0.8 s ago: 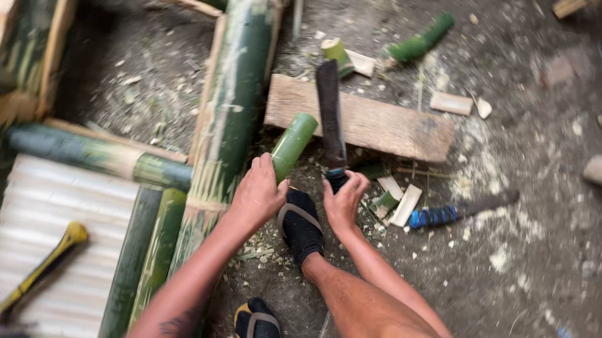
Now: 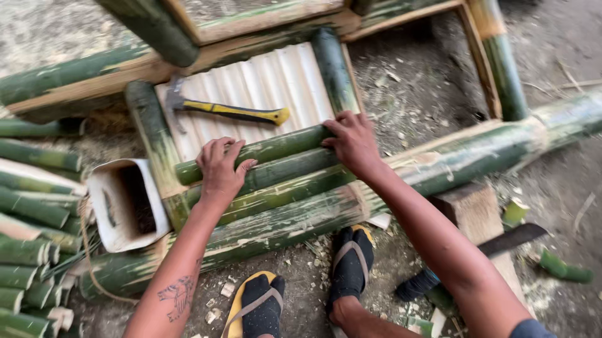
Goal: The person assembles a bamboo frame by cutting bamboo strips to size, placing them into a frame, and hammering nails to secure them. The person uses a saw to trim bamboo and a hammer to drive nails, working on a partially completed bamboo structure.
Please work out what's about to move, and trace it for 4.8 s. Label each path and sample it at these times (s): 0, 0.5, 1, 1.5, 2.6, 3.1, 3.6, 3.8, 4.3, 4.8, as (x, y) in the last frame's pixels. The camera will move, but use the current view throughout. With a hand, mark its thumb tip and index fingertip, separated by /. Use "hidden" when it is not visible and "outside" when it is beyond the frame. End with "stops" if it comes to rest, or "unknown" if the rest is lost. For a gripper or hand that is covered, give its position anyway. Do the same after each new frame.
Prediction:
green split bamboo slat: (258, 152) (255, 150) (242, 160) stops
yellow and black claw hammer: (224, 110) (224, 110) (224, 110) (171, 157) (200, 208) (208, 198) (334, 151) (357, 154) (358, 161) (347, 160)
left hand: (255, 164)/(243, 144) (243, 164)/(234, 148) (187, 162)/(182, 152) (154, 198)/(153, 195) (126, 200)/(123, 196) (131, 190)/(133, 199) (257, 145)/(261, 143) (319, 120)/(319, 117) (319, 128)/(316, 125) (319, 127)/(316, 124)
right hand: (323, 142)/(326, 123) (318, 138)/(317, 120) (279, 136)/(282, 110) (175, 182)/(191, 181) (202, 233)/(214, 230) (213, 225)/(222, 223) (333, 183)/(333, 167) (355, 182)/(355, 172) (356, 182)/(360, 183) (344, 180)/(351, 178)

